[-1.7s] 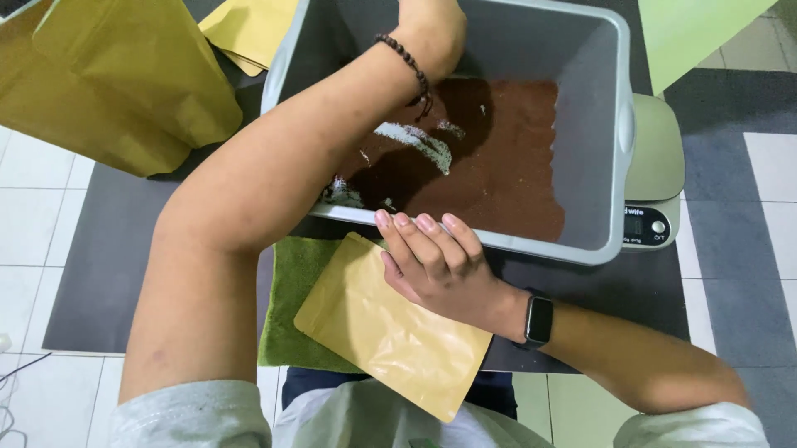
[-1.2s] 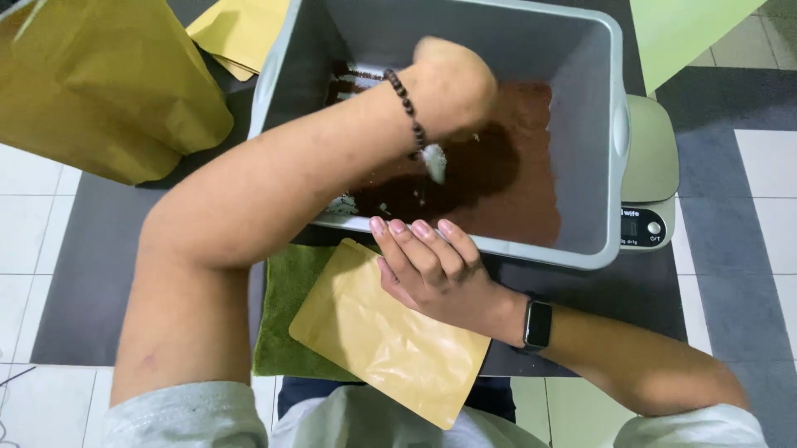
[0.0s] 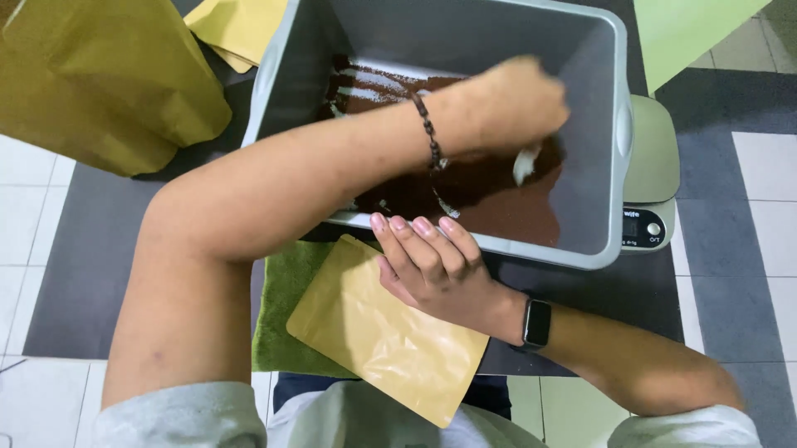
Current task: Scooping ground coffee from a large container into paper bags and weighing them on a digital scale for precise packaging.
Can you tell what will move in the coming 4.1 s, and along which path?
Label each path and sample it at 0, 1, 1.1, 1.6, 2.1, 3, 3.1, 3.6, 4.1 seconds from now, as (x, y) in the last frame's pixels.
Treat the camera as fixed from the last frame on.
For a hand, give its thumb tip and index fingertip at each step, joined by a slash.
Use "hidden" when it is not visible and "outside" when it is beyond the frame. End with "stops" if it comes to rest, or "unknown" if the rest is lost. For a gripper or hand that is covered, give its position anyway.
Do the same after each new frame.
white plastic spoon: (526, 162) (525, 136) (535, 124) (537, 99) (526, 67) (513, 81) (516, 118) (521, 161) (533, 126)
left hand: (537, 145)/(521, 131) (527, 128)/(506, 108) (531, 99)/(511, 105) (512, 74)/(509, 93) (510, 43)/(501, 50) (495, 62)/(484, 69) (522, 124)/(497, 111) (532, 138)/(514, 132) (520, 84)/(511, 100)

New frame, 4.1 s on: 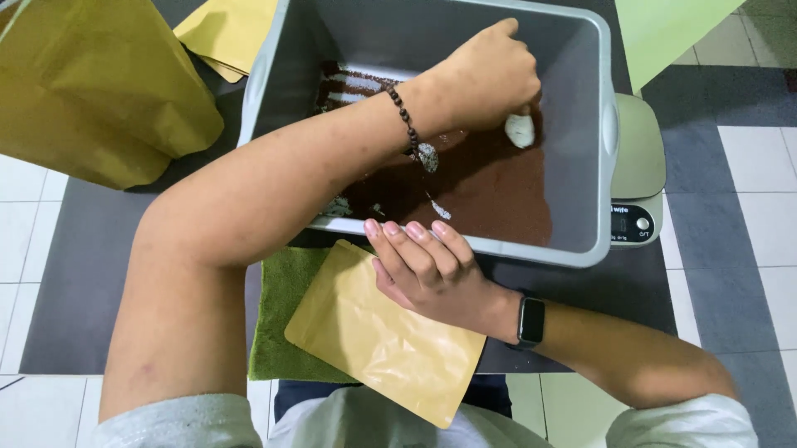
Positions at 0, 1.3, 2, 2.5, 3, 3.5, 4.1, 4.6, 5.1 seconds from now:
white plastic spoon: (519, 128) (481, 89) (505, 111) (529, 175) (513, 165) (514, 149) (517, 138) (516, 103) (504, 101)
left hand: (505, 88)/(497, 104) (466, 63)/(459, 76) (473, 100)/(478, 97) (517, 156)/(498, 153) (523, 149)/(505, 122) (521, 130)/(500, 116) (509, 102)/(498, 118) (476, 85)/(478, 109) (476, 81)/(476, 98)

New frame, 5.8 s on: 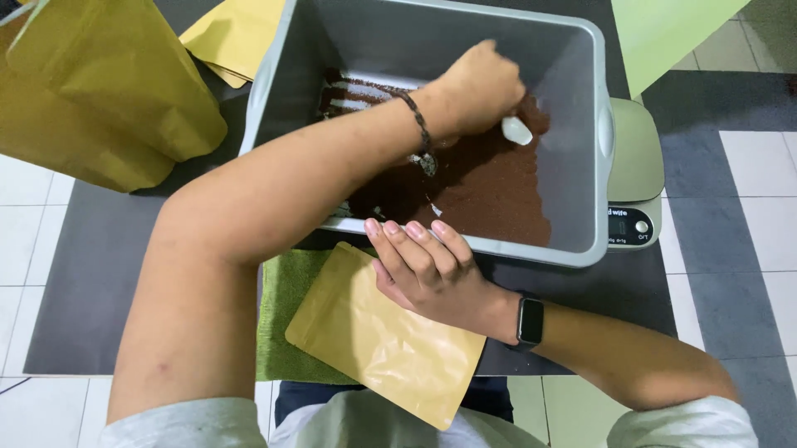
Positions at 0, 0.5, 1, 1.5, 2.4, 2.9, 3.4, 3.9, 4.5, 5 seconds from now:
white plastic spoon: (516, 129) (514, 160) (515, 172) (531, 188) (514, 172) (506, 173) (511, 148) (510, 131) (513, 100) (509, 100)
left hand: (498, 102)/(495, 110) (513, 148)/(494, 129) (521, 165)/(508, 141) (550, 184)/(515, 162) (524, 141)/(510, 143) (512, 155)/(498, 143) (511, 130)/(496, 125) (499, 107)/(484, 112) (497, 73)/(494, 90) (496, 76)/(495, 90)
right hand: (374, 263)/(368, 227) (376, 261)/(371, 225) (379, 260)/(374, 226) (378, 262)/(371, 227) (586, 83)/(585, 72) (541, 26)/(569, 31) (542, 18)/(571, 25) (543, 22)/(571, 26) (541, 22)/(566, 31) (539, 27)/(562, 35)

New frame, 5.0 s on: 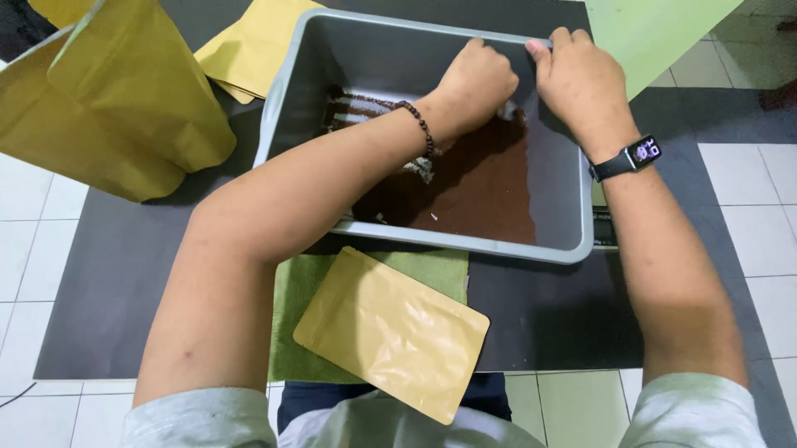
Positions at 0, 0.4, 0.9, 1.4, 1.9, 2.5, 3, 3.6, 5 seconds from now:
white plastic spoon: (507, 111) (511, 128) (513, 117) (513, 127) (510, 154) (496, 112) (486, 121) (507, 158) (522, 116)
left hand: (494, 89)/(493, 101) (491, 111)/(488, 121) (486, 104)/(480, 119) (496, 101)/(493, 117) (505, 127)/(498, 137) (503, 88)/(487, 83) (493, 98)/(484, 88) (518, 130)/(509, 134) (512, 95)/(502, 97)
right hand: (534, 44)/(555, 51) (537, 38)/(560, 54) (541, 38)/(564, 53) (545, 33)/(568, 47) (541, 38)/(564, 47) (545, 32)/(564, 16) (385, 282)/(400, 225) (384, 279)/(404, 224) (384, 281)/(396, 227)

